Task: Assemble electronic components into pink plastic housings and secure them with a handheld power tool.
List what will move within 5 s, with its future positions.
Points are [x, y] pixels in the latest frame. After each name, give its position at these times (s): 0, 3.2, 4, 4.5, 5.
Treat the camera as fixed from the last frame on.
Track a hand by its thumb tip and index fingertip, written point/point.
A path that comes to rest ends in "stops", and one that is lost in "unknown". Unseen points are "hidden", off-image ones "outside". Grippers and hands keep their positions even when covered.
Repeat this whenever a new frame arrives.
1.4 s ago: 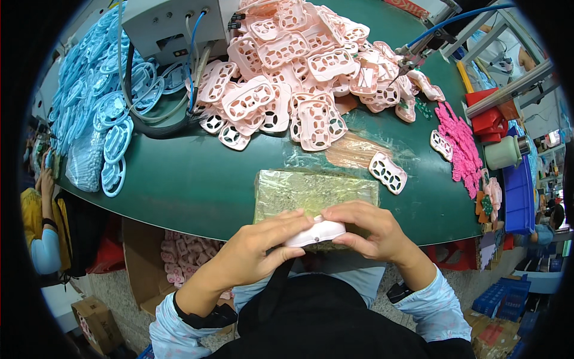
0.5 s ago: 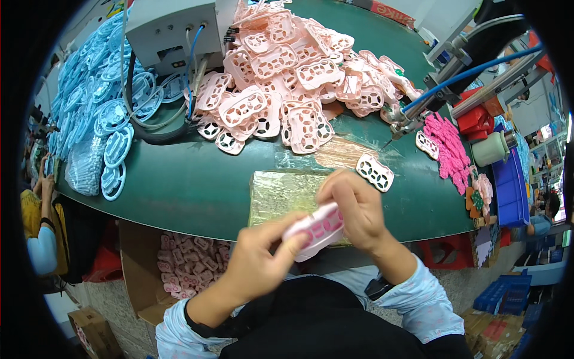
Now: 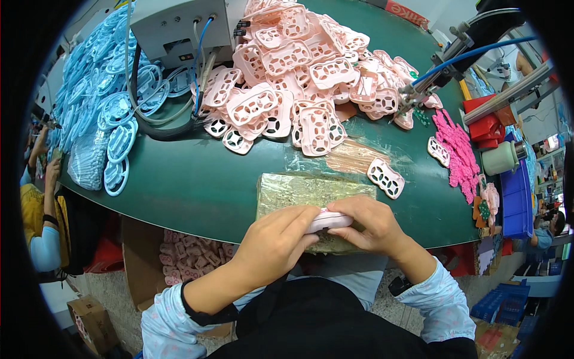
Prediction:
pink assembled toy controller housing: [325, 222] [312, 210] [320, 207] [316, 208] [324, 232]
black power screwdriver with blue hose: [462, 56] [392, 188] [334, 210] [298, 223] [498, 100]
left hand: [314, 239]/[317, 210] [336, 251]/[336, 229] [343, 254]/[345, 222] [344, 258]/[348, 230] [301, 242]/[313, 221]
right hand: [331, 233]/[332, 207] [522, 211]/[538, 217] unknown

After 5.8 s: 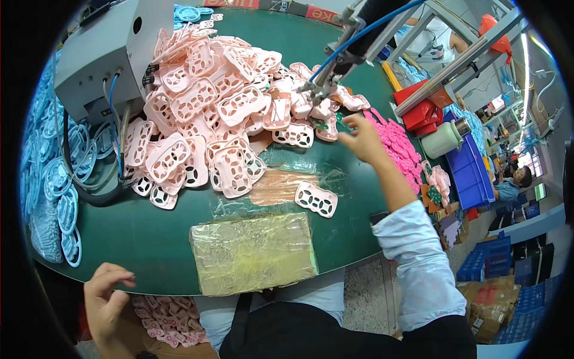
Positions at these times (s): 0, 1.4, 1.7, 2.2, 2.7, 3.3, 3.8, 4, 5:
pink housing back shell: [326, 128] [261, 259] [262, 250] [260, 254] [278, 263] [269, 260] [274, 257] [272, 256] [281, 251]
green circuit board: [343, 124] [295, 276] [299, 238] [247, 234] [263, 250] [278, 289] [287, 291] [289, 291] [291, 295]
left hand: [129, 296]/[129, 277] [254, 287]/[239, 236] [248, 264]/[249, 240] [238, 243]/[238, 233] [250, 266]/[247, 254] [261, 292]/[264, 283] [269, 300]/[271, 288] [269, 300]/[271, 288] [272, 299]/[275, 284]
right hand: [335, 136]/[344, 122] [307, 280]/[293, 260] [317, 243]/[312, 216] [273, 249]/[275, 214] [287, 256]/[281, 251] [286, 258]/[280, 250] [298, 265]/[283, 255] [300, 263]/[286, 250] [310, 284]/[287, 263]

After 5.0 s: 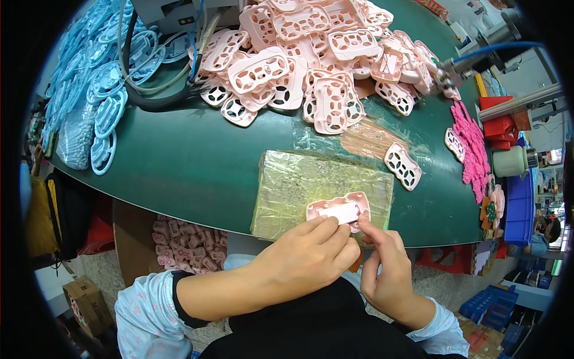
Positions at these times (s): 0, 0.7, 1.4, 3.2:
black power screwdriver with blue hose: [493, 52] [493, 52] [493, 52] [484, 251]
green circuit board: [354, 261] [347, 233] [343, 218] [342, 218]
left hand: [329, 261]/[341, 245] [322, 241]/[344, 214] [317, 246]/[335, 225] [333, 249]/[350, 227]
right hand: [373, 256]/[365, 223] [362, 240]/[366, 226] [354, 221]/[361, 207] unknown

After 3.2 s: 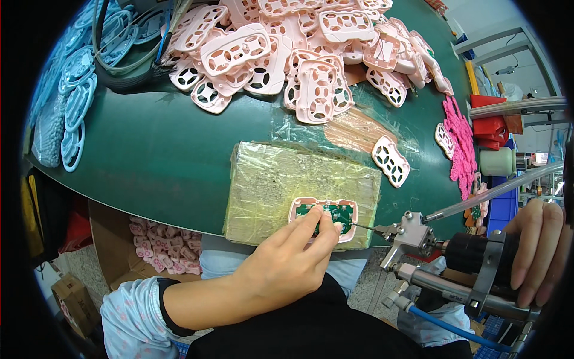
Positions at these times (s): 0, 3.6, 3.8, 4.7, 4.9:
black power screwdriver with blue hose: [471, 255] hidden [533, 97] [499, 44] [499, 44]
green circuit board: [325, 216] [314, 221] stops
pink perforated front cover: [315, 91] [315, 91] [315, 91] [351, 157] [369, 173]
bright pink button pad: hidden hidden hidden [465, 181] [400, 179]
left hand: [315, 249]/[333, 226] [299, 148]/[277, 109] [306, 98]/[289, 73] [294, 101]/[323, 123] [330, 132]/[345, 141]

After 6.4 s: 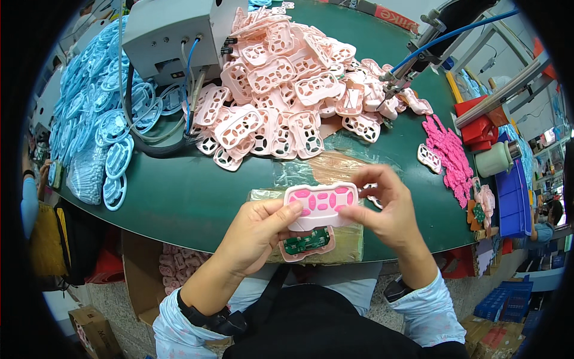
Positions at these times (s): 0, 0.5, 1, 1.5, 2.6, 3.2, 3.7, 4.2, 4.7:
pink housing back shell: [308, 244] [308, 244] [296, 241] [308, 247] [307, 252] [320, 242] [331, 245] [320, 247] [323, 231]
pink perforated front cover: [321, 205] [334, 207] [322, 237] [309, 236] [307, 245] [325, 250] [335, 254] [318, 235] [324, 237]
bright pink button pad: [321, 201] [320, 219] [319, 233] [310, 235] hidden hidden hidden [314, 231] hidden
left hand: [297, 204]/[314, 212] [323, 230]/[326, 207] [306, 270]/[295, 218] [309, 256]/[304, 221] [295, 268]/[303, 242] [314, 269]/[317, 237] [323, 270]/[328, 237] [299, 246]/[306, 228] [307, 243]/[310, 222]
right hand: [342, 207]/[347, 192] [340, 241]/[336, 211] [332, 261]/[325, 234] [327, 256]/[318, 238] [326, 254]/[318, 233] [349, 194]/[333, 228] [352, 190]/[337, 226] [334, 251]/[327, 228] [327, 242]/[328, 215]

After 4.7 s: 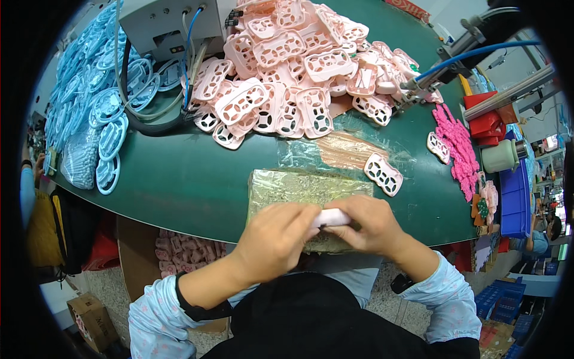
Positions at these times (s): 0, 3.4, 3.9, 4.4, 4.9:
black power screwdriver with blue hose: [468, 52] hidden [354, 230] [514, 105] [471, 49]
pink housing back shell: [328, 217] [309, 208] [307, 207] [310, 212] [178, 273]
left hand: [311, 230]/[316, 207] [334, 250]/[337, 219] [342, 247]/[338, 210] [295, 241]/[310, 212] [144, 305]/[144, 228]

